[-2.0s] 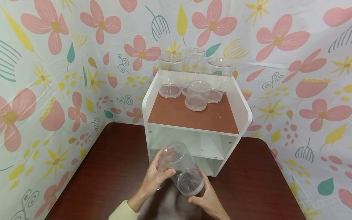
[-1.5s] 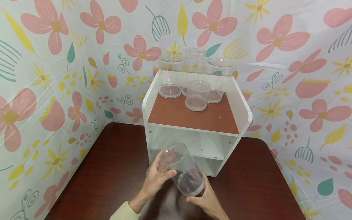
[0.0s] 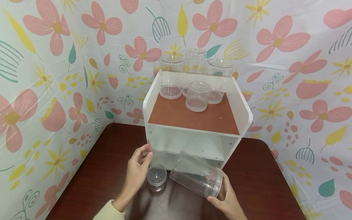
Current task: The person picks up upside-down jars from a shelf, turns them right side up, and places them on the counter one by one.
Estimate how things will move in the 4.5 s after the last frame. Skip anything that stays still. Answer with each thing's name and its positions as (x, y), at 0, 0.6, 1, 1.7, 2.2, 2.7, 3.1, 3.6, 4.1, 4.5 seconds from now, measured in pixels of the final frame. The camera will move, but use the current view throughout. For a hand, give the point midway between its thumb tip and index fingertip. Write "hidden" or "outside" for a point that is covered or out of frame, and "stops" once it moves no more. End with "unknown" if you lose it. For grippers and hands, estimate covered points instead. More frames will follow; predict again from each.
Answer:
tall clear plastic jar: (196, 175) (205, 177) (211, 180) (224, 183) (230, 180) (228, 181) (224, 183) (219, 184) stops
left hand: (157, 149) (153, 138) (155, 132) (157, 128) stops
right hand: (217, 182) (230, 181) (235, 179) (243, 180) (245, 177) (239, 177) (234, 178) (230, 180) (227, 180) (226, 180)

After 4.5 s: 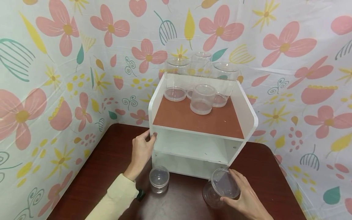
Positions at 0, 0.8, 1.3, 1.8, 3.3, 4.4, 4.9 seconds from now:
right hand: (230, 184) (229, 184) (234, 180) (244, 169) (222, 104) (209, 94) (213, 94)

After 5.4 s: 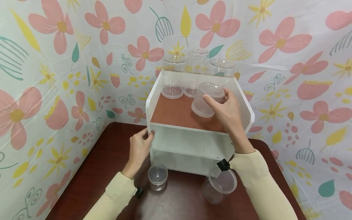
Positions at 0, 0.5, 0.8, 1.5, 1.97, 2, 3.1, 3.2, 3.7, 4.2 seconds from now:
short frosted plastic jar: (207, 100) (217, 107) (223, 114) (232, 129) (233, 138) (232, 139) (212, 156) (211, 157) (206, 159) (203, 162)
left hand: (160, 129) (159, 129) (159, 129) (159, 129) (159, 129) (159, 129) (158, 128) (158, 128) (157, 132) (165, 147)
right hand: (218, 92) (230, 99) (235, 107) (247, 124) (247, 135) (247, 135) (227, 152) (225, 153) (220, 155) (218, 158)

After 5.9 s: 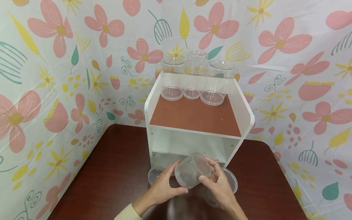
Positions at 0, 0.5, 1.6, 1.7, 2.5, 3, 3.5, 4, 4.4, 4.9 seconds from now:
short frosted plastic jar: (193, 170) (190, 172) (181, 170) (180, 170) (180, 169) (178, 170) (180, 172) (180, 174) (179, 177) (179, 179)
left hand: (189, 174) (188, 174) (180, 171) (179, 170) (178, 168) (178, 168) (183, 169) (184, 172) (185, 174) (186, 176)
right hand: (207, 167) (204, 169) (228, 158) (235, 156) (241, 145) stops

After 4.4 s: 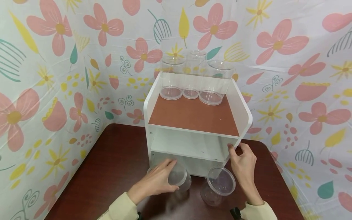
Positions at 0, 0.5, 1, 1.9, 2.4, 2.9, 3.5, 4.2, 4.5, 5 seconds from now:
left hand: (183, 173) (185, 175) (184, 177) (184, 178) (184, 178) (184, 178) (186, 166) (187, 131) (183, 104) (170, 72)

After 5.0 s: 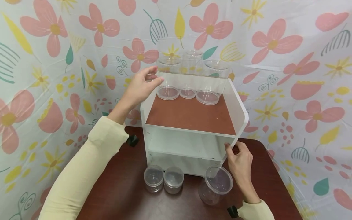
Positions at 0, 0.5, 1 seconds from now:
left hand: (166, 72) (163, 62) (170, 62)

